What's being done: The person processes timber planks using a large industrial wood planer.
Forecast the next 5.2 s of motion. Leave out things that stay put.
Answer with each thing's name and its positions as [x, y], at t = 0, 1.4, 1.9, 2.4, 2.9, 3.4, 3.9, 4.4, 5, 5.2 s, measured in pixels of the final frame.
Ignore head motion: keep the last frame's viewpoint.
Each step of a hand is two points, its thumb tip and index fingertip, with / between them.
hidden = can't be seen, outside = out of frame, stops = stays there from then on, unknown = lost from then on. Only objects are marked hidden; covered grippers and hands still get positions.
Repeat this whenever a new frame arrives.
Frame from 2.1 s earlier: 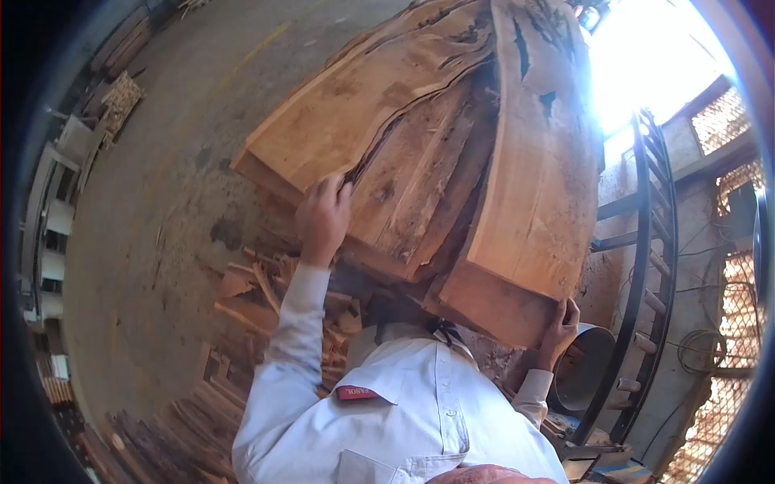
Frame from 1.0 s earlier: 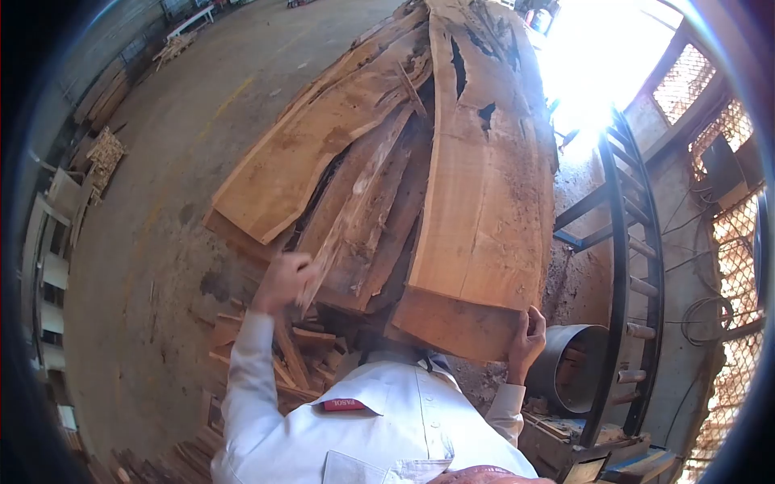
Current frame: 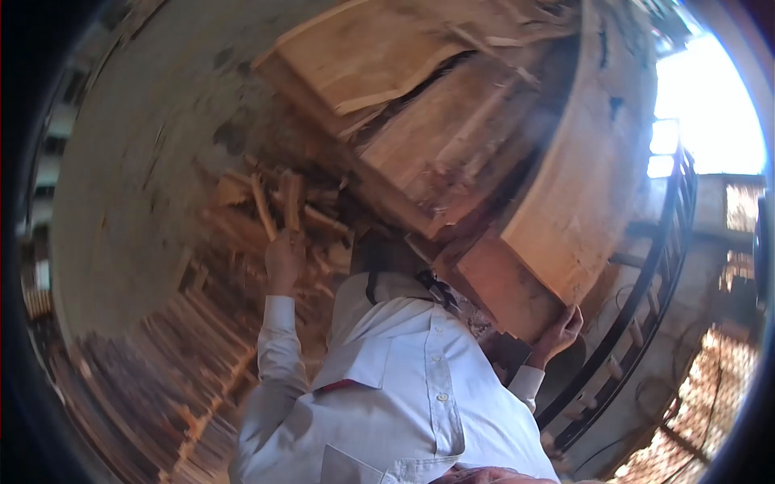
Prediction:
wide live-edge plank with dark holes: [599, 139] [599, 139] [599, 139] [600, 141] [572, 108] [560, 99] [593, 140] [609, 133] [613, 123] [611, 122]
left hand: [299, 234]/[296, 237] [268, 235]/[257, 232] [496, 228]/[494, 207] [550, 209]/[531, 206] [552, 203]/[523, 186] [549, 198]/[516, 182] [545, 195]/[512, 188] [554, 207]/[509, 193] [555, 210]/[507, 192] [545, 204]/[499, 183]
right hand: [573, 306]/[573, 305] [574, 306]/[573, 302] [577, 306]/[577, 303] [584, 320]/[585, 315] [569, 318]/[551, 301] [550, 305]/[538, 290] [606, 308]/[602, 299] [591, 302]/[604, 299] [595, 293]/[601, 291] [597, 296]/[602, 291]

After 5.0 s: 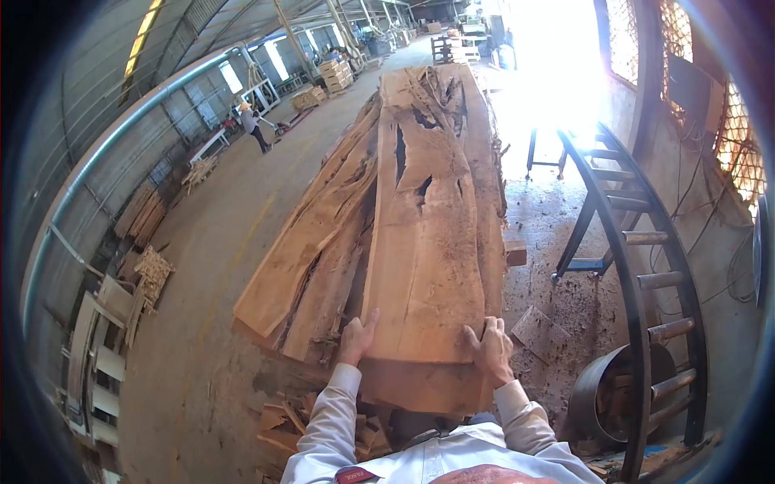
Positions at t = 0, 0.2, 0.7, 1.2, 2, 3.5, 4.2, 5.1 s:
wide live-edge plank with dark holes: [426, 206] [429, 206] [472, 214] [465, 286] [456, 403] outside [446, 472] [466, 424]
left hand: [378, 312]/[360, 326] [378, 314]/[362, 324] [439, 355]/[420, 362] [438, 447]/[415, 448] outside outside outside outside
right hand: [469, 330]/[488, 321] [470, 331]/[490, 320] [544, 349]/[537, 342] [548, 425]/[539, 424] outside outside outside outside

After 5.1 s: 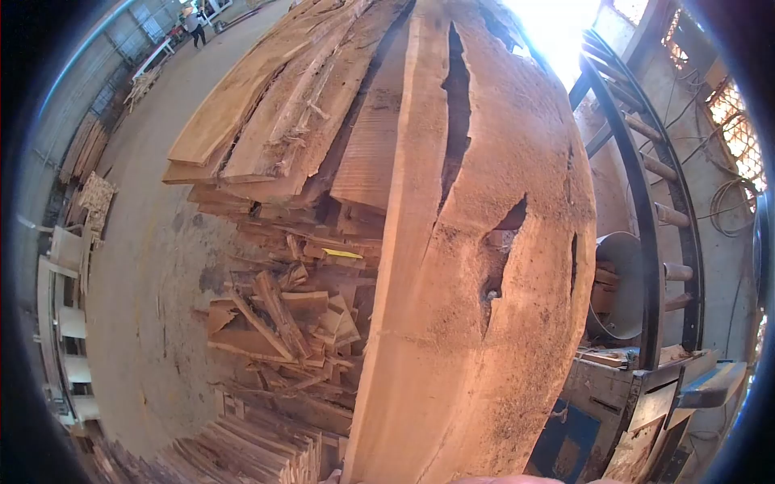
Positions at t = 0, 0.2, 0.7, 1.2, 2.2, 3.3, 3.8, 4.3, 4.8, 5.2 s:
wide live-edge plank with dark holes: [496, 248] [491, 246] [497, 237] [522, 244] [494, 334] [665, 410] [682, 409] [707, 394] [718, 374] [719, 364]
left hand: [357, 473]/[347, 464] [341, 464]/[332, 454] [317, 449]/[305, 438] [283, 443]/[280, 426] [261, 463]/[269, 446] outside outside outside [540, 444]/[533, 434] [452, 423]/[440, 419]
right hand: [491, 481]/[494, 471] [472, 476]/[478, 467] [442, 471]/[449, 464] outside/[434, 479] outside outside outside outside outside outside

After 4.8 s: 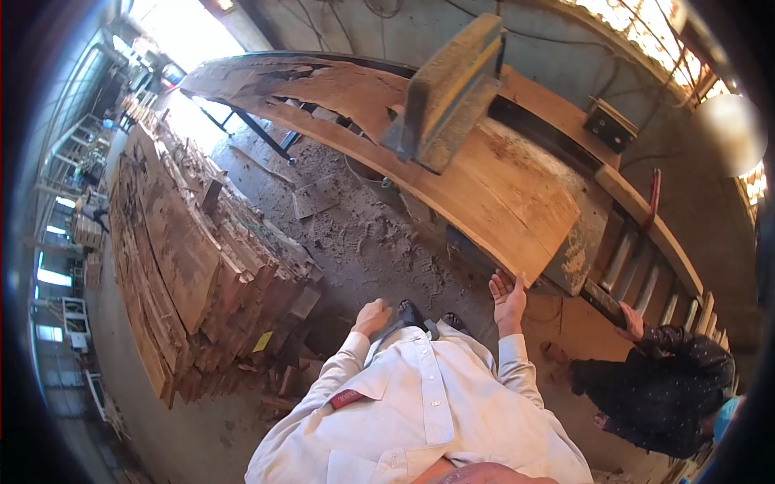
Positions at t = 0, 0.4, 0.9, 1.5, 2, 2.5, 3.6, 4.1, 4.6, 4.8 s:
wide live-edge plank with dark holes: [369, 115] [361, 113] [392, 115] [391, 114] [403, 93] [391, 103] [392, 102] [381, 112] [388, 105] [388, 107]
left hand: [391, 309]/[383, 309] [360, 352]/[358, 357] [348, 288]/[346, 293] [501, 250]/[501, 265] [513, 240]/[516, 259] [520, 233]/[524, 254] [526, 236]/[526, 254] [390, 287]/[383, 290] [362, 318]/[356, 323] [380, 304]/[374, 306]
right hand: [524, 272]/[509, 270] [522, 270]/[507, 269] [531, 266]/[517, 265] [557, 255]/[562, 259] [557, 241]/[564, 239] [562, 235]/[567, 233] stops

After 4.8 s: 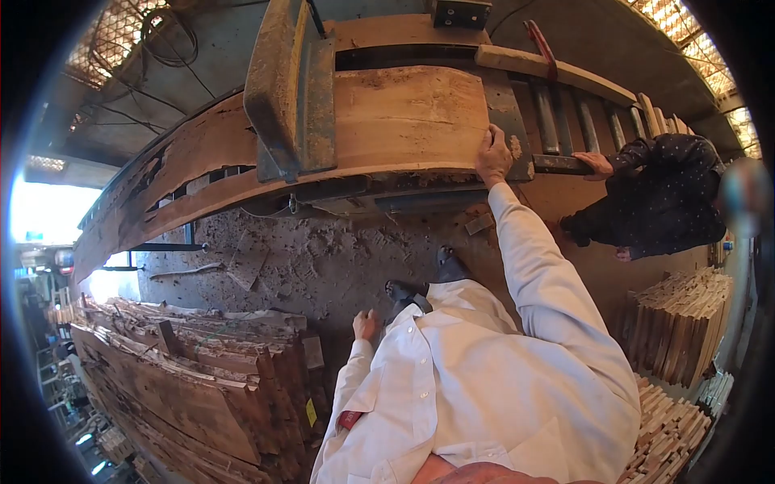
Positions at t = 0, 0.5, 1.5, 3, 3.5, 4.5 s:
left hand: [372, 310]/[369, 315] [372, 313]/[374, 318] [433, 295]/[429, 301] [439, 339]/[441, 343] [437, 348]/[438, 352] [441, 348]/[440, 352]
right hand: [488, 131]/[492, 126] [474, 150]/[495, 129] [487, 172]/[500, 128] stops

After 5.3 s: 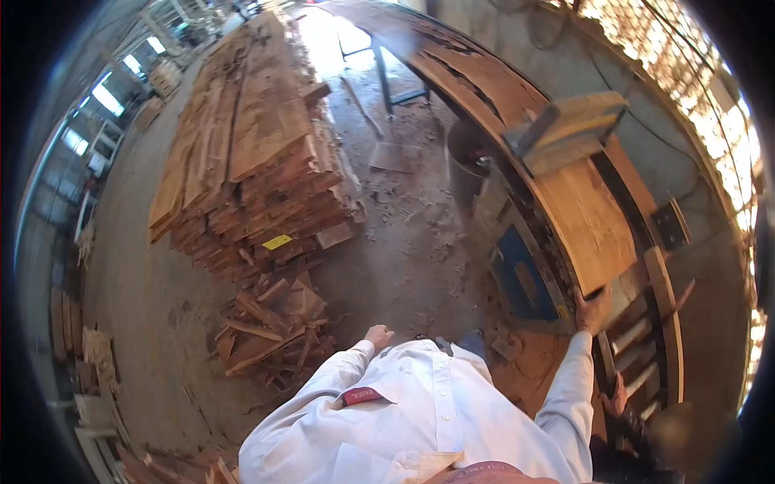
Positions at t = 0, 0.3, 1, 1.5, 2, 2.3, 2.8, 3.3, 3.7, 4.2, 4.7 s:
wide live-edge plank with dark holes: [509, 109] [509, 109] [509, 105] [509, 106] [514, 95] [516, 99] [500, 93] [506, 101] [500, 98] [481, 116] [479, 138]
left hand: [394, 332]/[388, 335] [390, 336]/[384, 337] [391, 302]/[387, 308] [399, 274]/[396, 280] [500, 218]/[495, 224] [512, 224]/[506, 229] [435, 212]/[429, 219] [435, 220]/[429, 229] [452, 135]/[455, 146] [442, 120]/[446, 128] [444, 110]/[446, 114]
right hand: [577, 288]/[606, 279] [580, 288]/[612, 284] [608, 271]/[614, 278] [615, 248]/[627, 260] [612, 269]/[618, 277] [569, 298]/[566, 296] [586, 273]/[577, 265] [584, 273]/[579, 269] [578, 278]/[575, 274] [544, 303]/[540, 302] [536, 332]/[534, 320]

